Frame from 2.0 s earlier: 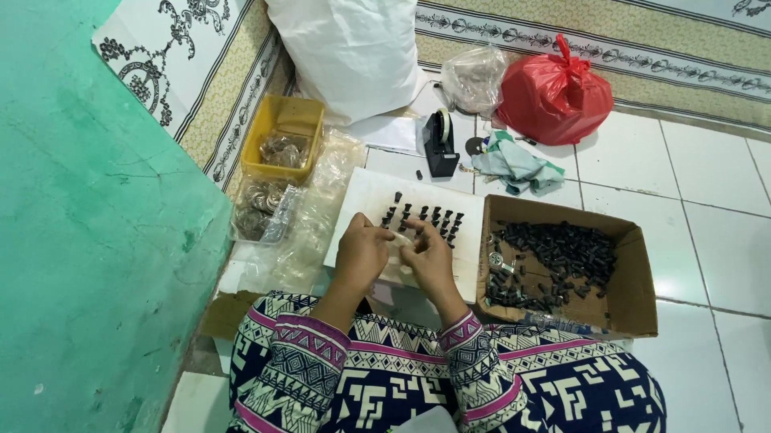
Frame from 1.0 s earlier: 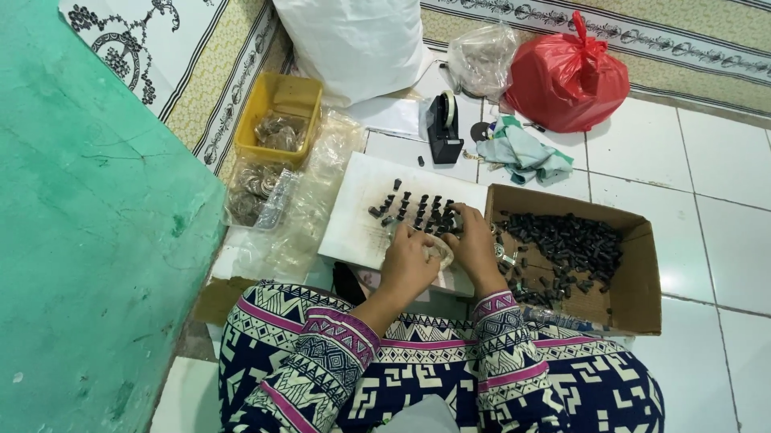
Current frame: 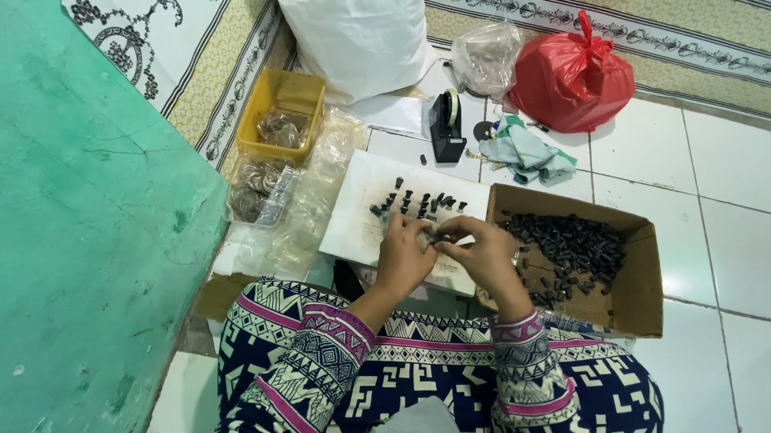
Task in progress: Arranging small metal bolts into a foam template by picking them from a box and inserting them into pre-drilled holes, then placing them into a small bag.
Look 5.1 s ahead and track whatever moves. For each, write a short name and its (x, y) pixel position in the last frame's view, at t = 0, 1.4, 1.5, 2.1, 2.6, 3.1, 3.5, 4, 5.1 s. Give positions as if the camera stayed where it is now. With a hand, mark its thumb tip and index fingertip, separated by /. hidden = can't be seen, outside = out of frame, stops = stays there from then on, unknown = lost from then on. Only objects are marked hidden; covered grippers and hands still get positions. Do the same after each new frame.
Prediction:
small clear plastic bag: (428, 239) (428, 228) (427, 234) (431, 236) (421, 233) (430, 228) (432, 222) (437, 227) (424, 231)
left hand: (427, 248)/(426, 229) (418, 238)/(426, 212) (419, 244)/(422, 221) (424, 246)/(427, 220) (421, 240)/(420, 214) (419, 239)/(425, 214) (420, 234)/(427, 208) (427, 239)/(430, 215) (417, 248)/(416, 218)
right hand: (438, 245)/(442, 228) (425, 240)/(426, 226) (428, 241)/(430, 226) (457, 219)/(467, 209) (432, 229)/(429, 222) (456, 210)/(463, 188) (436, 221)/(436, 206) (445, 222)/(446, 212) (435, 221)/(433, 205)

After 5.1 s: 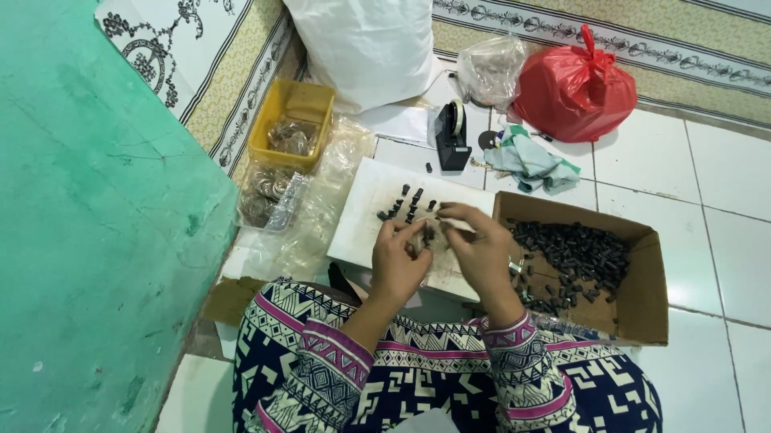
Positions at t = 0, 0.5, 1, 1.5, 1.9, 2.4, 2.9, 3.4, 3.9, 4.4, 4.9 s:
small clear plastic bag: (430, 236) (434, 232) (430, 230) (423, 228) (422, 228) (414, 228) (387, 205) (384, 205) (392, 206) (400, 209) (389, 212)
left hand: (423, 252)/(422, 223) (420, 243)/(425, 218) (421, 245)/(420, 219) (413, 241)/(414, 215) (411, 242)/(414, 217) (413, 240)/(415, 211) (376, 219)/(377, 186) (375, 218)/(374, 189) (382, 221)/(383, 191) (394, 224)/(392, 194) (394, 221)/(386, 192)
right hand: (441, 226)/(440, 210) (446, 247)/(447, 240) (445, 219)/(449, 214) (438, 239)/(431, 217) (433, 242)/(434, 234) (428, 231)/(424, 217) (418, 240)/(417, 224) (420, 215)/(413, 197) (400, 226)/(400, 214) (425, 208)/(430, 192) (398, 215)/(391, 200)

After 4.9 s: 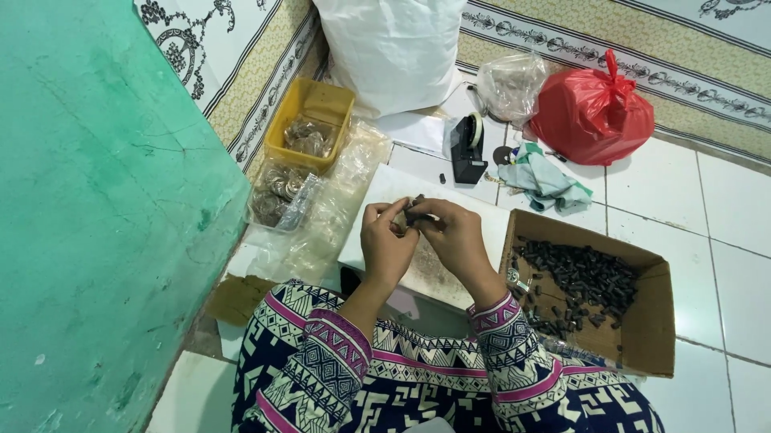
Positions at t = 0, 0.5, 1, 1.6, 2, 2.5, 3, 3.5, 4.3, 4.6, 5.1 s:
small clear plastic bag: (406, 220) (404, 212) (380, 201) (415, 211) (421, 216) (416, 219) (404, 213) (416, 215) (439, 245) (448, 250) (458, 249)
bunch of small black bolts: (414, 214) (416, 232) (406, 224) (429, 242) (453, 241) (427, 206) hidden hidden hidden hidden hidden
left hand: (410, 230)/(404, 200) (398, 228)/(394, 196) (376, 216)/(366, 180) (409, 226)/(411, 190) (411, 231)/(414, 198) (415, 232)/(413, 199) (395, 225)/(391, 193) (404, 224)/(403, 195) (428, 233)/(425, 220) (434, 233)/(432, 232) (446, 260)/(441, 233)
right hand: (416, 225)/(411, 209) (442, 210)/(444, 194) (382, 238)/(402, 191) (430, 251)/(424, 238) (444, 247)/(439, 232) (420, 210)/(425, 197) (425, 228)/(428, 210) (446, 216)/(447, 203) (458, 239)/(454, 220) (471, 244)/(458, 238) (462, 260)/(465, 242)

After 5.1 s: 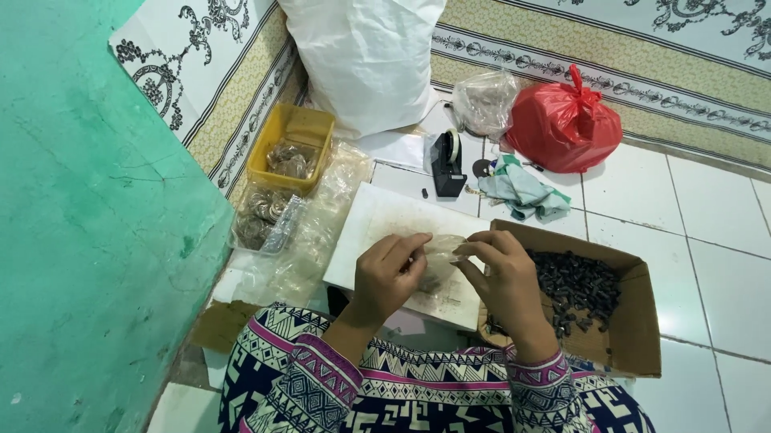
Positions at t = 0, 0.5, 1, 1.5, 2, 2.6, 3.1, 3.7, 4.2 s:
left hand: (428, 271)/(422, 245) (434, 290)/(431, 230) (434, 270)/(417, 270) (448, 264)/(435, 263) (430, 233)/(425, 221) (416, 227)/(428, 218) (411, 223)/(424, 231) (424, 231)/(420, 227) (418, 228)/(418, 221)
right hand: (443, 271)/(444, 253) (453, 276)/(454, 267) (486, 259)/(494, 217) (481, 231)/(494, 187) (449, 236)/(452, 225) (468, 217)/(456, 214) (450, 224)/(444, 229) stops

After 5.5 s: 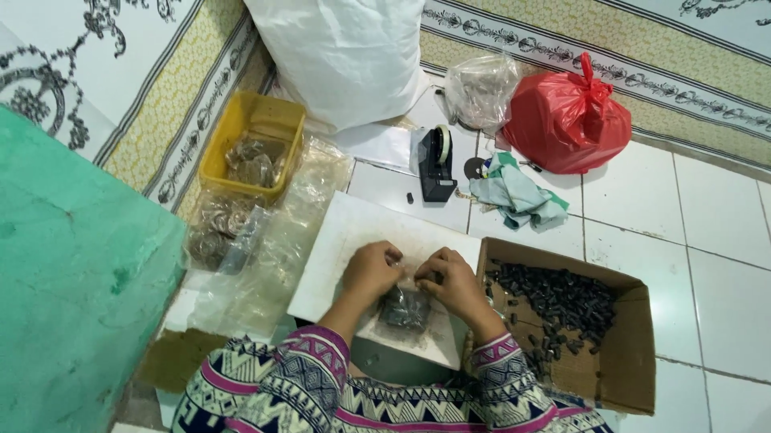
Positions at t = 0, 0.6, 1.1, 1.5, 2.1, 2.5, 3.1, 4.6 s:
small clear plastic bag: (406, 303) (410, 304) (409, 303) (409, 305) (409, 302) (406, 304) (409, 304) (421, 286)
bunch of small black bolts: (406, 310) (408, 313) (407, 312) (408, 313) (407, 310) (404, 310) (407, 310) (421, 288)
strip of clear tape: hidden hidden (446, 179) (448, 200) (412, 270) (413, 282) hidden hidden
right hand: (420, 285)/(419, 277) (452, 175)/(454, 176) (451, 171)/(461, 175) (441, 212)/(451, 212) (418, 271)/(418, 273) (414, 288)/(416, 289) (410, 288)/(422, 291) (419, 290)/(437, 276)

